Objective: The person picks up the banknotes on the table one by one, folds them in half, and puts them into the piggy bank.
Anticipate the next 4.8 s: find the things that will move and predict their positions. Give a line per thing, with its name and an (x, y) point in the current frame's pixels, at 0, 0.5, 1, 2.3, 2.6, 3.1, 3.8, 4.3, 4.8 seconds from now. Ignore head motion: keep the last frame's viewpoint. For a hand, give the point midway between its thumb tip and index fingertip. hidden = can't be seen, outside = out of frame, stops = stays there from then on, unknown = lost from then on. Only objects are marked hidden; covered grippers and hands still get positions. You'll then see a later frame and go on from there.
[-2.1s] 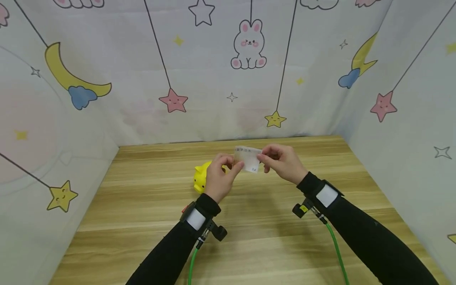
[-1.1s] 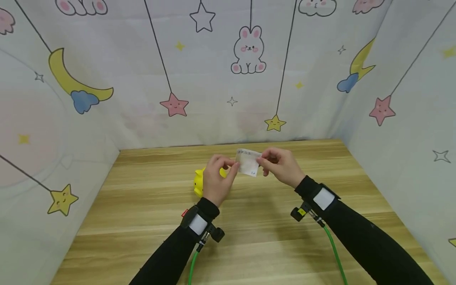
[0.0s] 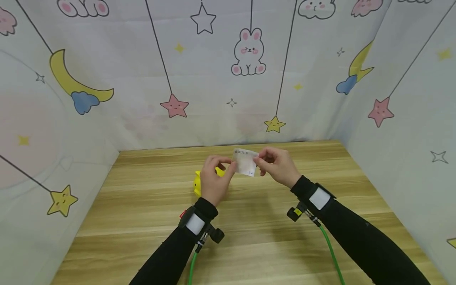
pale paper banknote: (246, 162) (245, 163) (247, 161) (243, 161) (243, 161) (247, 159) (242, 166) (240, 173) (240, 174)
right hand: (252, 160) (252, 161) (248, 162) (244, 162) (245, 160) (249, 158) (246, 163) (243, 168) (243, 169)

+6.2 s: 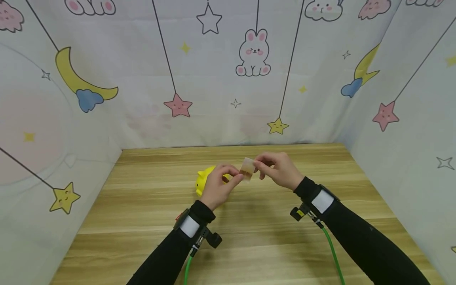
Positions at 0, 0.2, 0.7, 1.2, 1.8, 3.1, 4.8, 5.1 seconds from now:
left hand: (237, 176) (237, 175) (236, 170) (237, 171) (239, 165) (238, 166) (237, 169) (234, 169)

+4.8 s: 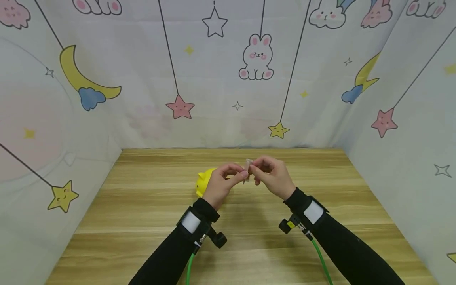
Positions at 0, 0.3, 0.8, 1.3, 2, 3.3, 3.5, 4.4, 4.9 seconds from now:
pale paper banknote: (247, 169) (244, 169) (242, 169) (242, 169) (242, 174) (246, 166) (244, 167) (220, 164) (217, 166)
left hand: (240, 172) (237, 172) (236, 173) (236, 173) (237, 169) (239, 178) (236, 179) (210, 174) (203, 181)

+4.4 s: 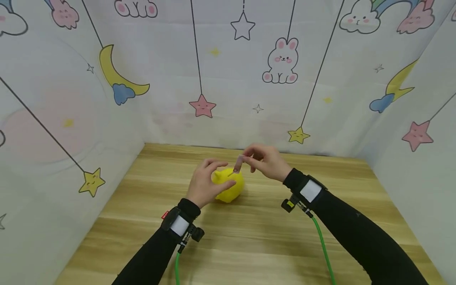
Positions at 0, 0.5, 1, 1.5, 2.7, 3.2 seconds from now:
pale paper banknote: (239, 164) (235, 166) (232, 169) (229, 171) hidden hidden
left hand: (228, 173) (220, 180) stops

